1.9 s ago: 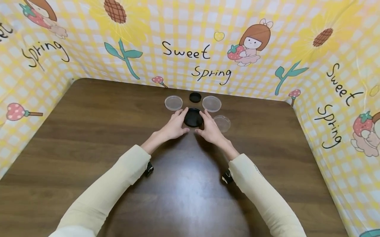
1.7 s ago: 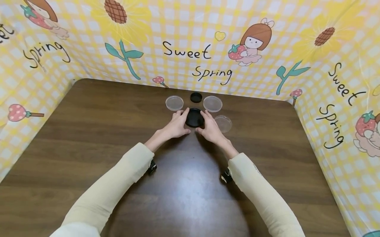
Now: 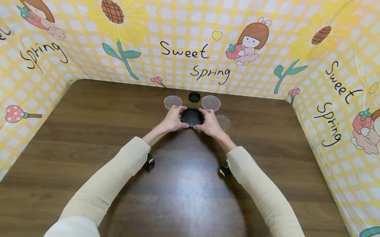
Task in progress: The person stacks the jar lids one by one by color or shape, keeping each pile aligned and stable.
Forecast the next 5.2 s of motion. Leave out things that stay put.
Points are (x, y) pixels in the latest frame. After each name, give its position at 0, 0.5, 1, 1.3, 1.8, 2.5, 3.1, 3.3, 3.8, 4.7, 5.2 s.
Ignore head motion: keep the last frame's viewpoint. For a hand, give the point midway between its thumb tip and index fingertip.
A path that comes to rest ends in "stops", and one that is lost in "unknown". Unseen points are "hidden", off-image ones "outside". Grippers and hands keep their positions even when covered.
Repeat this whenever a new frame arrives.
large black lid: (192, 117) (190, 120) (189, 124) (185, 129) (178, 137) (174, 140) (172, 141) (171, 142) stops
left hand: (181, 117) (180, 119) (176, 124) (173, 127) (166, 134) (161, 137) (160, 139) (159, 141) (159, 141) (162, 133) (169, 124)
right hand: (190, 118) (189, 120) (188, 125) (186, 128) (181, 135) (176, 139) (174, 140) (174, 141) (173, 142) (178, 137) (182, 130)

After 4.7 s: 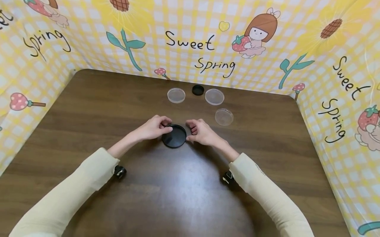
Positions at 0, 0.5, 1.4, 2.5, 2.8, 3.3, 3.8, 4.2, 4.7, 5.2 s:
left hand: (166, 126) (172, 117) (184, 97) (192, 87) (191, 90) (191, 92) (191, 89) (190, 88) (189, 89) (189, 92)
right hand: (181, 130) (186, 123) (198, 102) (198, 86) (194, 88) (194, 92) (193, 89) (193, 88) (193, 88) (193, 92)

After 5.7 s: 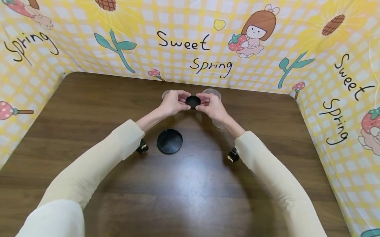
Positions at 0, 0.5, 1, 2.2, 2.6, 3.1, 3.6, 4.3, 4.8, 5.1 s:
small black lid: (193, 102) (190, 113) (182, 126) (170, 138) stops
left hand: (184, 102) (181, 113) (173, 126) (161, 138) (161, 139) (161, 140) (161, 140) (161, 137) (162, 132) (169, 128)
right hand: (189, 101) (187, 113) (179, 126) (167, 137) (167, 138) (167, 139) (167, 139) (167, 138) (170, 133) (179, 127)

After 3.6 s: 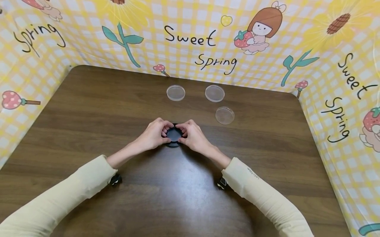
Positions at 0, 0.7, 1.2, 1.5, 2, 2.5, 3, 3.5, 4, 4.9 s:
left hand: (166, 134) (166, 131) (167, 126) (174, 123) (189, 113) (196, 100) (201, 95) (203, 92) (206, 92) (206, 94)
right hand: (172, 133) (171, 132) (174, 127) (183, 122) (201, 110) (211, 100) (217, 97) (215, 94) stops

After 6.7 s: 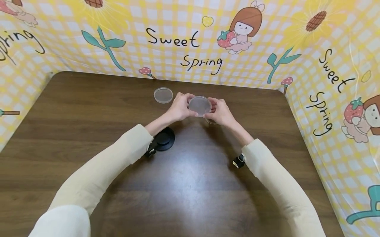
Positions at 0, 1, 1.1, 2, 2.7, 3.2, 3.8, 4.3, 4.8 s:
frosted translucent lid: (200, 106) (200, 124) (200, 126) (202, 139) stops
left hand: (190, 106) (188, 124) (189, 126) (189, 138) (190, 137) (190, 137) (191, 128) (199, 115) (203, 114)
right hand: (199, 107) (201, 126) (202, 127) (203, 138) (203, 138) (203, 137) (210, 130) (215, 120) (213, 116)

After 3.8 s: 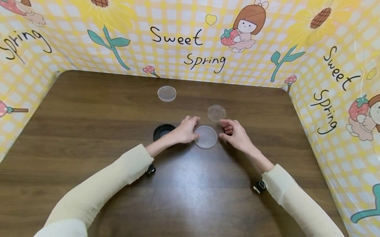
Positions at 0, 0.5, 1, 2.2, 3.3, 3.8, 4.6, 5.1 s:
clear transparent lid: (217, 113) (217, 113) (217, 113) (217, 112) (211, 116) (209, 123) (207, 136) (206, 137)
left hand: (194, 126) (202, 114) (206, 112) (208, 110) (201, 115) (198, 122) (196, 133) (195, 135)
right hand: (213, 129) (218, 118) (216, 114) (215, 112) (210, 115) (208, 123) (206, 134) (205, 136)

